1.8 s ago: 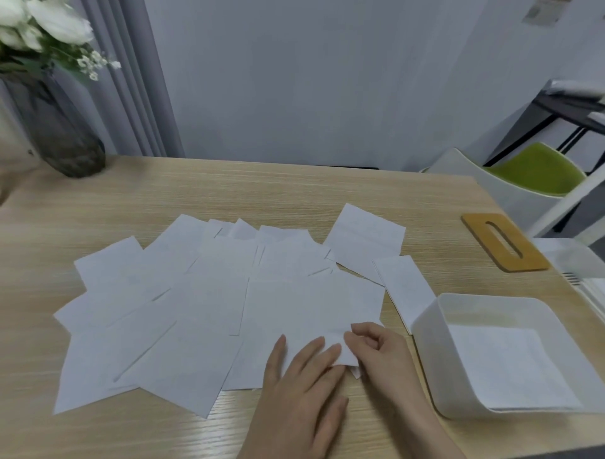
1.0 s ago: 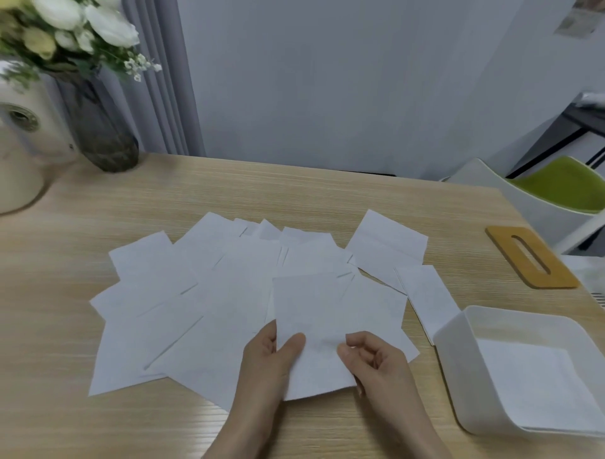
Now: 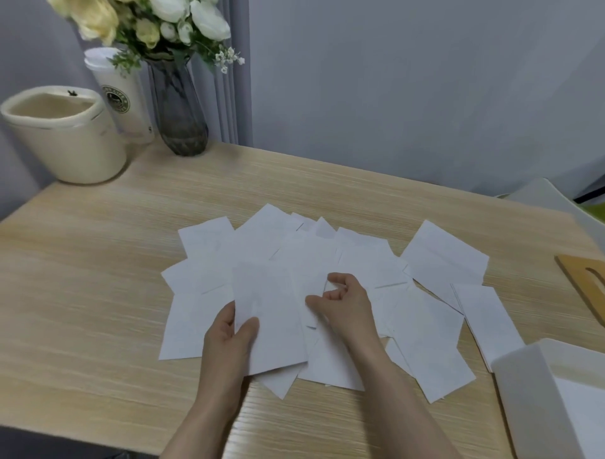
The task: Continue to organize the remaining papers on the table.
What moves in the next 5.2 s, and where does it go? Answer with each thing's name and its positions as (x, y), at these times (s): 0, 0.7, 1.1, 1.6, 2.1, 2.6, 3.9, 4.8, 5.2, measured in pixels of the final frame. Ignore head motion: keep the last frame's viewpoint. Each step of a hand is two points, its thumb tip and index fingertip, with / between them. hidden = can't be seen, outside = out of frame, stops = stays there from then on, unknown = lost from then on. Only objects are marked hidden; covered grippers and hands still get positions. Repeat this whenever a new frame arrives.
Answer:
white folded paper stack: (268, 318) (269, 319) (270, 318) (255, 321) (272, 319) (271, 323) (290, 322) stops
white folded paper sheet: (307, 279) (342, 329) (342, 330) (297, 317) hidden hidden hidden hidden hidden
white folded paper sheet: (331, 355) (331, 355) (331, 355) (331, 355) (331, 355) (331, 355) (343, 333) (364, 316) (354, 326)
left hand: (261, 322)/(261, 300) (255, 319)/(263, 302) (256, 319)/(262, 302) (246, 314)/(257, 298) (235, 304)/(257, 299) (247, 314)/(256, 299) (277, 320)/(278, 302) (266, 315)/(277, 303) (266, 315)/(278, 302)
right hand: (309, 296)/(326, 275) (351, 374)/(352, 350) (368, 333)/(366, 346) (326, 327)/(327, 334) (297, 331)/(296, 342) (298, 334)/(299, 325) (362, 329)/(363, 316) (381, 306)/(375, 307) (376, 321)/(380, 312)

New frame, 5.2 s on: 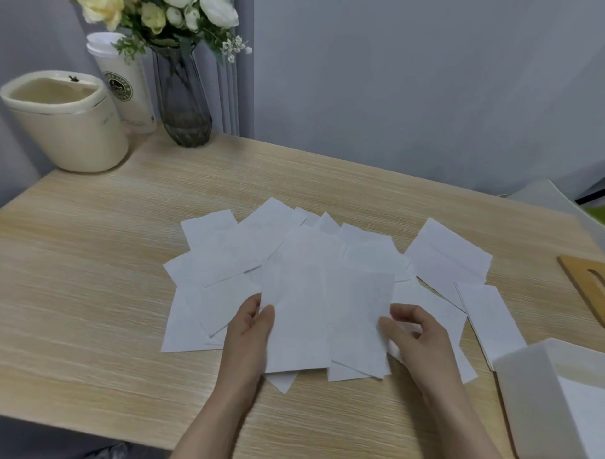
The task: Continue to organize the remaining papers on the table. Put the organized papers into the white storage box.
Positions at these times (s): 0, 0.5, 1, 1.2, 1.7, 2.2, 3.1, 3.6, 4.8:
white folded paper stack: (295, 317) (298, 317) (298, 317) (298, 317) (286, 317) (294, 315) (311, 321) (334, 347) (553, 350)
white folded paper sheet: (359, 322) (364, 322) (368, 321) (370, 322) (345, 303) hidden hidden hidden hidden
left hand: (270, 310)/(282, 297) (270, 309)/(283, 298) (271, 309)/(282, 297) (271, 309)/(282, 297) (273, 308)/(277, 288) (262, 297)/(280, 291) (298, 305)/(285, 271) (296, 307)/(285, 267) (461, 343)/(477, 309)
right hand: (381, 318)/(385, 309) (385, 327)/(385, 318) (386, 329)/(393, 310) (400, 319)/(395, 312) (370, 299)/(370, 297) (321, 302)/(318, 303) (327, 311)/(340, 273) (352, 324)/(340, 295) (567, 357)/(583, 348)

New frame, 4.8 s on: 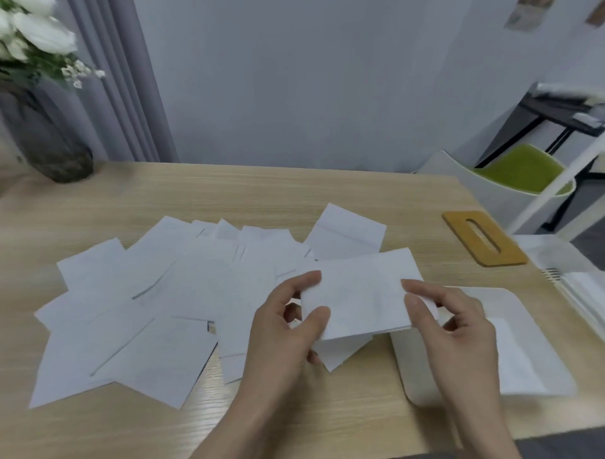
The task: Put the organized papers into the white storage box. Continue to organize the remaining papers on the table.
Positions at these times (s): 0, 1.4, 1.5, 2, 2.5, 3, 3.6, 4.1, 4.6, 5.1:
white folded paper stack: (366, 294) (450, 347) (447, 348) (443, 350) (445, 350) (453, 348) (481, 351) stops
left hand: (324, 310)/(325, 275) (452, 353)/(445, 355) (456, 353)/(446, 355) (475, 362)/(453, 378) (475, 357)/(439, 373) (463, 363)/(456, 358) (311, 344)/(317, 329) (247, 340)/(252, 325) (250, 342)/(245, 318) (248, 340)/(245, 319)
right hand: (404, 297)/(404, 286) (527, 362)/(520, 357) (529, 358)/(520, 357) (523, 366)/(486, 381) (500, 356)/(484, 378) (503, 365)/(481, 358) (391, 339)/(377, 310) (299, 340)/(289, 317) (272, 330)/(281, 310) (271, 322)/(278, 312)

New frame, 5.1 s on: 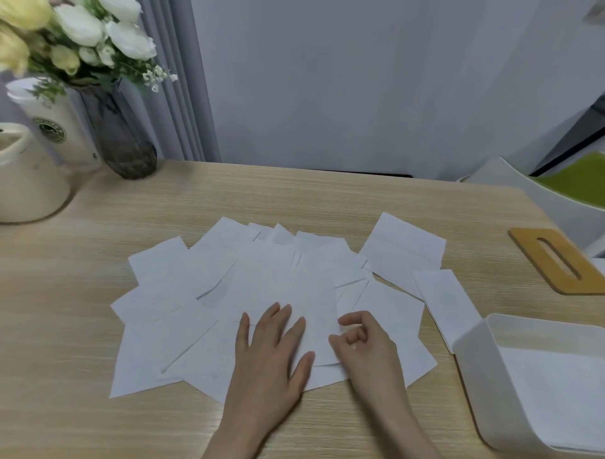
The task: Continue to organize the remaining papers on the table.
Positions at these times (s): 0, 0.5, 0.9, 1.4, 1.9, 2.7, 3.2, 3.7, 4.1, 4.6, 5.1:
white folded paper stack: (307, 313) (303, 314) (322, 321) (295, 339) (268, 335) (270, 332) (257, 335) (268, 336) (268, 336) (251, 335) (197, 339)
white folded paper sheet: (326, 375) (326, 375) (326, 375) (326, 375) (326, 375) (341, 315) (308, 324) hidden hidden hidden hidden
left hand: (308, 353)/(301, 329) (306, 350)/(301, 328) (277, 327)/(279, 312) (272, 341)/(285, 327) (251, 336)/(260, 322) (251, 341)/(249, 313) (241, 330)/(254, 314) (238, 323)/(254, 312) (241, 330)/(255, 312) (220, 329)/(234, 312) (180, 338)/(182, 312)
right hand: (331, 336)/(339, 327) (323, 335)/(325, 318) (345, 336)/(339, 335) (321, 351)/(317, 350) (320, 351)/(331, 329) (363, 324)/(358, 325) (330, 331)/(322, 334) (298, 340)/(291, 344) (295, 340)/(288, 346) (278, 338)/(266, 320) (225, 339)/(203, 323)

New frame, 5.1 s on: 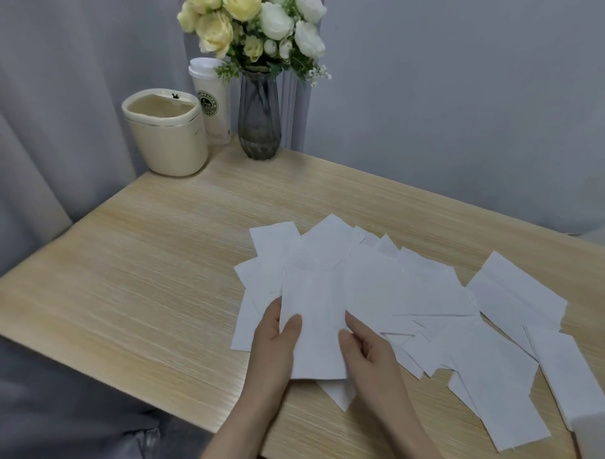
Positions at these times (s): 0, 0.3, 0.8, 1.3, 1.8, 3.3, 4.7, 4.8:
white folded paper stack: (315, 323) (281, 312) (261, 303) (259, 304) (274, 307) (343, 337) (383, 320) (392, 320)
white folded paper sheet: (276, 244) (276, 244) (276, 244) (290, 248) (346, 285) hidden hidden hidden
left hand: (297, 317)/(304, 293) (265, 308)/(272, 290) (244, 300)/(248, 282) (241, 298)/(244, 282) (255, 303)/(260, 286) (330, 316)/(336, 302) (339, 316)/(322, 283) (347, 319)/(329, 282)
right hand: (339, 331)/(327, 311) (312, 320)/(306, 300) (303, 273)/(317, 258) (314, 268)/(316, 269) (376, 308)/(367, 309) (359, 329)/(380, 292) (426, 335)/(442, 300) (426, 335)/(444, 298)

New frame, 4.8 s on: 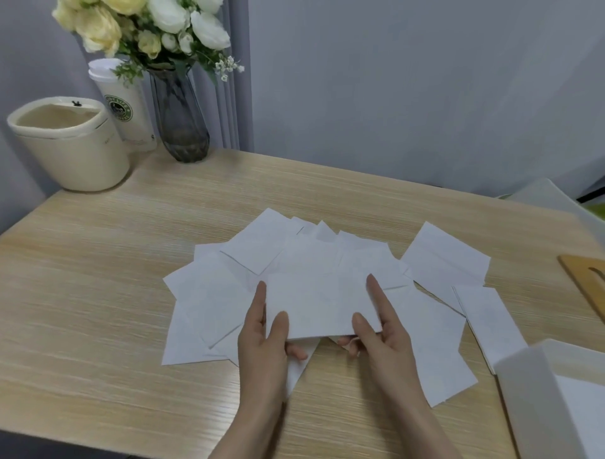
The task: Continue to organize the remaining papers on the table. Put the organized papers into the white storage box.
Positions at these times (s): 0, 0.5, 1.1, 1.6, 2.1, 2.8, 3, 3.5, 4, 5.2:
white folded paper stack: (321, 305) (381, 303) (558, 351) outside outside outside outside outside outside outside
left hand: (279, 311)/(258, 277) (335, 311)/(337, 279) (489, 356)/(489, 314) outside outside/(591, 421) outside outside/(603, 457) outside outside/(596, 451) (403, 369)/(404, 350)
right hand: (353, 313)/(366, 274) (411, 320)/(408, 296) (592, 368)/(598, 342) outside outside outside outside outside/(601, 447) outside/(592, 440) (463, 365)/(446, 345)

